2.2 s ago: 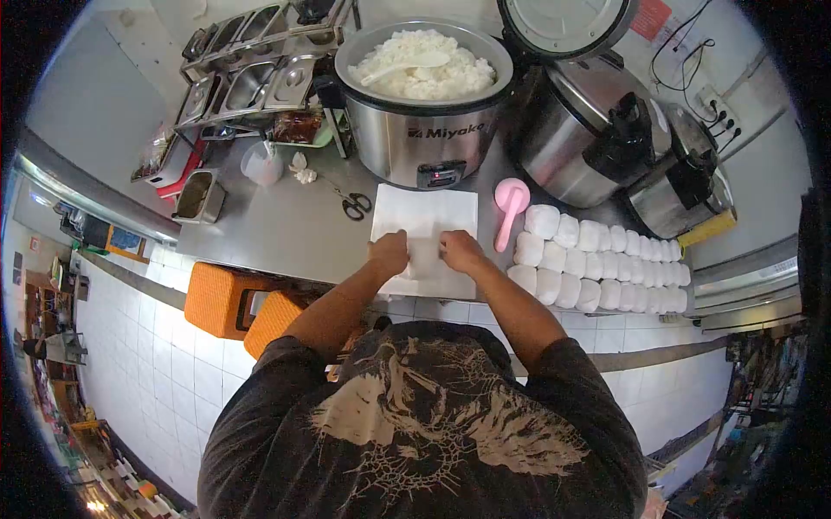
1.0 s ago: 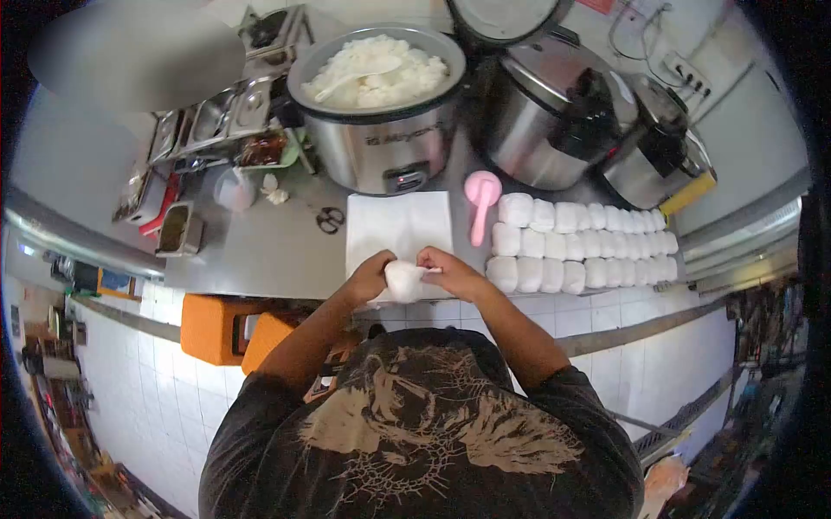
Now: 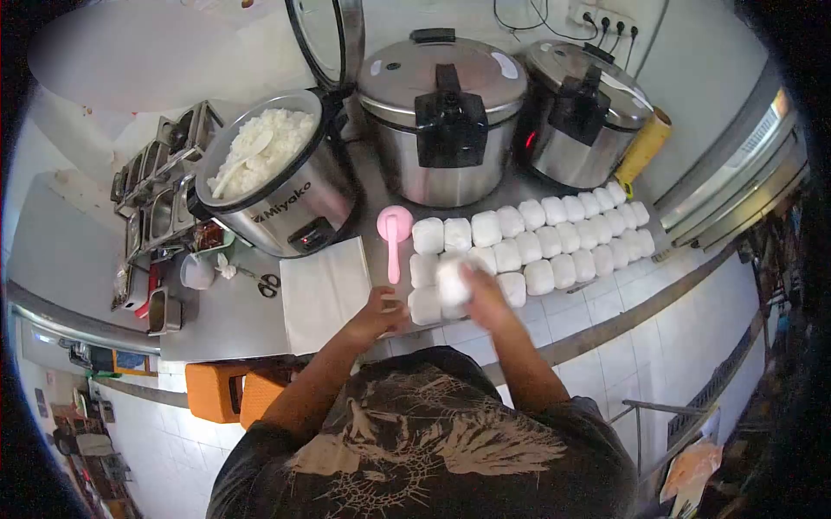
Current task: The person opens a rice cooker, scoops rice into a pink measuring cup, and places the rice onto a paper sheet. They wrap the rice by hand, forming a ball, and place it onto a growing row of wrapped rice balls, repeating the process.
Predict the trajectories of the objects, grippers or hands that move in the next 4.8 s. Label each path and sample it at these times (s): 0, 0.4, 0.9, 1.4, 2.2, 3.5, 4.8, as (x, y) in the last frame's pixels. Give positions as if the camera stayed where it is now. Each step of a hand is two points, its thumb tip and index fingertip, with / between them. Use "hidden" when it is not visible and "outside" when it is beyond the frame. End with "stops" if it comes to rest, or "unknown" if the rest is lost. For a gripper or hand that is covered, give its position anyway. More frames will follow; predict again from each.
pink measuring scoop: (395, 232) (395, 232) (388, 234) (277, 104) (269, 138) (265, 129) (306, 256)
white rice paddle: (247, 152) (247, 152) (247, 153) (212, 133) hidden (251, 133) (244, 155)
paper-wrapped rice ball: (453, 280) (513, 216) (504, 218) stops
left hand: (407, 311)/(393, 293) (328, 313)/(330, 312) (229, 173)/(229, 163) (198, 153)/(201, 154) (200, 156)/(207, 155) (212, 162)/(228, 149) (201, 207)/(199, 210)
right hand: (466, 266)/(459, 263) (507, 204)/(525, 203) (388, 242)/(399, 215) (277, 97)/(282, 93) (265, 141)/(272, 149) (258, 137)/(267, 141) (321, 270)/(321, 257)

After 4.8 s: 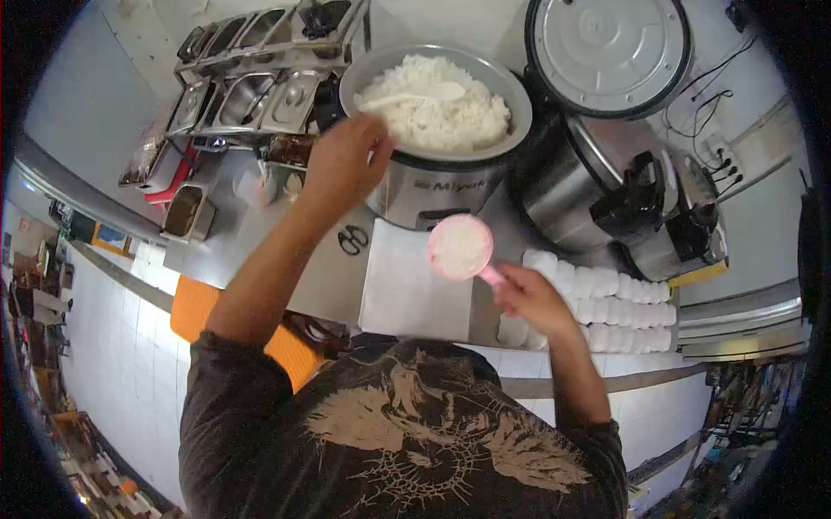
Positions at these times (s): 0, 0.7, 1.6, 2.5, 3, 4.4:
pink measuring scoop: (466, 253) (426, 284) (487, 253) stops
paper-wrapped rice ball: (458, 247) hidden (414, 285) (412, 301) (411, 295) (430, 292)
left hand: (389, 140)/(380, 141) (379, 316)/(384, 305) (380, 313)/(380, 304) (375, 289)/(368, 275) (389, 256)/(391, 244) (418, 310)/(417, 294)
right hand: (500, 287)/(491, 266) (463, 309)/(449, 291) (432, 323)/(434, 318) (434, 319)/(434, 304) (423, 326)/(412, 307) (457, 287)/(448, 281)

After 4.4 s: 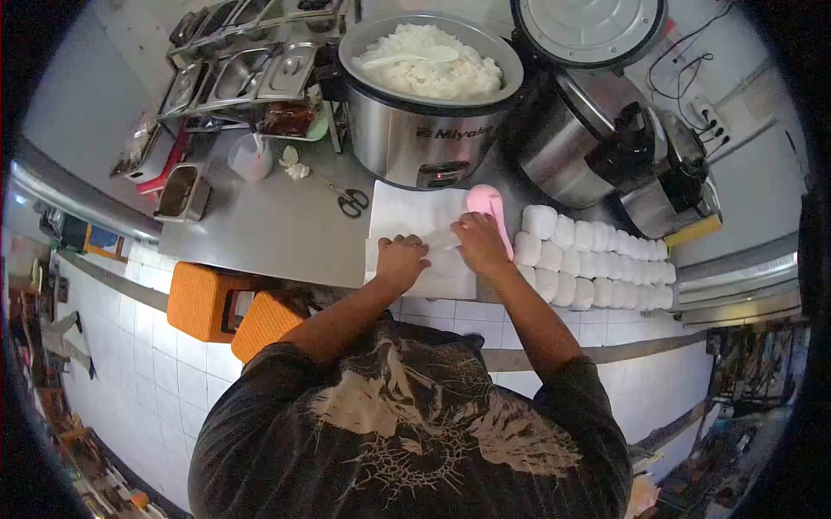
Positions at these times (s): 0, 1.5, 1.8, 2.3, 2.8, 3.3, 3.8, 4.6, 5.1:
paper-wrapped rice ball: (436, 247) (423, 255) (420, 255) (426, 252) (427, 261) (422, 252) (421, 271) (574, 272) (626, 237)
left hand: (426, 267)/(423, 251) (410, 287)/(406, 250) (405, 288)/(402, 252) (402, 249)/(401, 241) (397, 282)/(402, 270) (402, 256)/(404, 247) (411, 267)/(415, 257) (550, 271)/(549, 236) (537, 277)/(528, 279)
right hand: (463, 239)/(454, 234) (423, 284)/(441, 249) (420, 290)/(444, 253) (448, 254)/(449, 249) (451, 280)/(446, 269) (439, 253)/(442, 247) (440, 276)/(440, 263) (570, 273)/(556, 256) (619, 231)/(628, 229)

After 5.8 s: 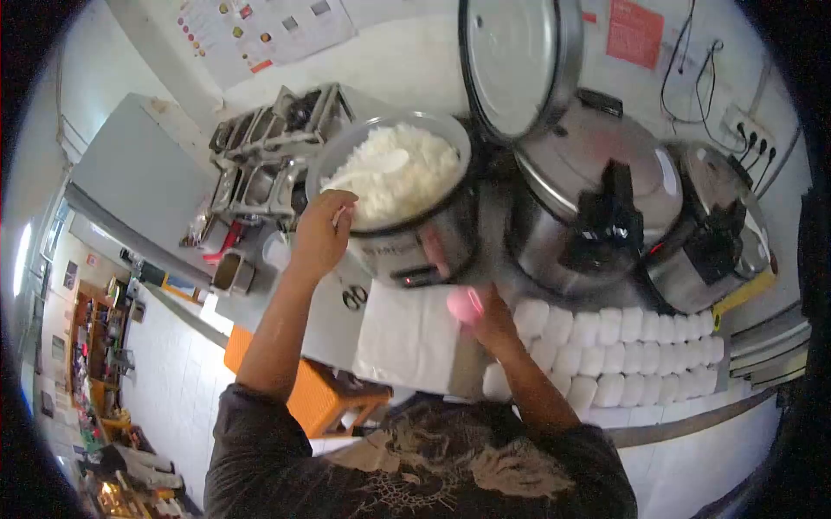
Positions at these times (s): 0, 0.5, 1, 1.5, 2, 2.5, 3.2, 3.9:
pink measuring scoop: (466, 306) (427, 138) (393, 179) (410, 157) (412, 166) (398, 157) (425, 167) (392, 324)
white rice paddle: (373, 166) (378, 166) (372, 158) (365, 149) (379, 155) (373, 152) (402, 155) (373, 168)
paper-wrapped rice ball: hidden hidden hidden (372, 123) (385, 145) (370, 151) hidden hidden
left hand: (350, 209)/(352, 200) (345, 174)/(350, 166) (307, 187)/(311, 188) (318, 176)/(335, 155) (330, 171)/(346, 155) (324, 176)/(339, 154) (345, 172)/(362, 155) (361, 350)/(364, 332)
right hand: (472, 312)/(484, 280) (430, 144)/(440, 130) (384, 184)/(392, 195) (385, 162)/(386, 173) (402, 175)/(404, 185) (390, 168)/(397, 180) (410, 184)/(414, 197) (418, 344)/(404, 319)

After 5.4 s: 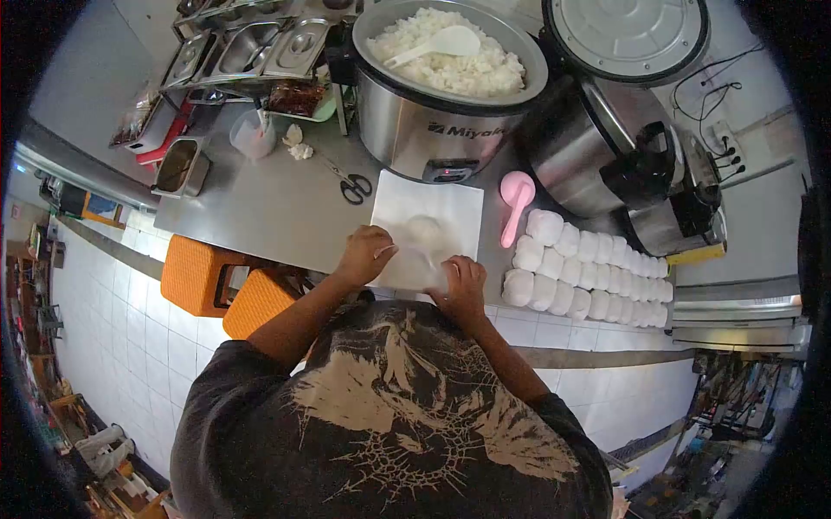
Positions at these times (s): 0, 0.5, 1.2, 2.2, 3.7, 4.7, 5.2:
paper-wrapped rice ball: (422, 235) (428, 236) (429, 258) (421, 252) (434, 261) (450, 290) (565, 307)
left hand: (393, 253)/(391, 249) (389, 270)/(390, 263) (390, 248)/(382, 251) (384, 264)/(388, 259) (403, 275)/(409, 261) (440, 283)/(445, 263) (534, 303)/(540, 279)
right hand: (442, 283)/(449, 268) (441, 262)/(463, 241) (472, 256)/(477, 252) (439, 253)/(427, 240) (453, 282)/(450, 262) (467, 285)/(472, 273) (560, 306)/(554, 285)

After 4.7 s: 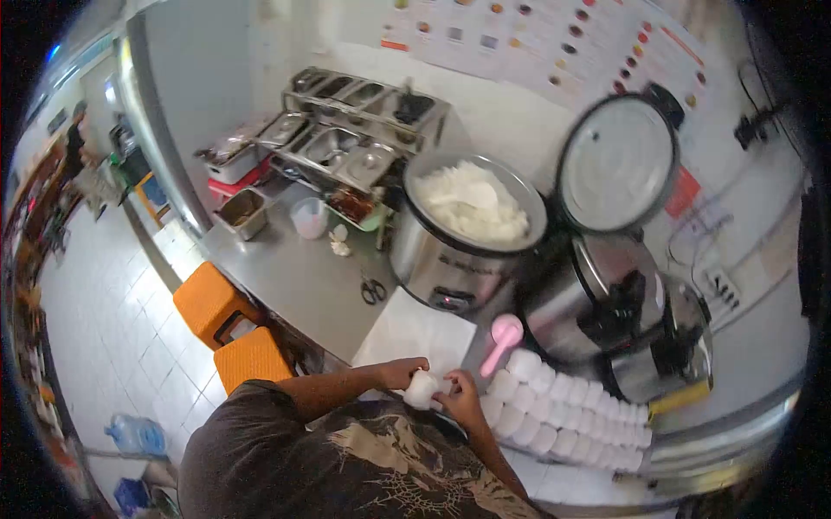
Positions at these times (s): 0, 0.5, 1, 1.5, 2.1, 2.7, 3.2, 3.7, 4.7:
pink measuring scoop: (505, 336) (505, 336) (505, 336) (505, 336) (547, 259) (483, 205) (509, 199) (509, 198) (502, 203)
white rice paddle: (467, 195) (467, 195) (467, 195) (467, 195) (480, 190) (431, 171) (457, 176) (497, 188) (495, 185)
paper-wrapped rice ball: (423, 391) (520, 422) (619, 408) (621, 395) (621, 395) hidden hidden hidden hidden
left hand: (418, 389)/(427, 374) (494, 418)/(504, 399) (473, 415)/(466, 405) (423, 338)/(423, 335) (463, 189)/(463, 186) (409, 167)/(413, 162) (425, 172)/(444, 168) (475, 182)/(492, 178) (469, 196)/(487, 187)
right hand: (439, 392)/(445, 383) (517, 422)/(516, 406) (605, 406)/(620, 409) (562, 366)/(570, 359) (553, 295)/(570, 274) (496, 214)/(504, 219) (513, 206)/(514, 213) (516, 213)/(514, 227) (509, 214)/(505, 225)

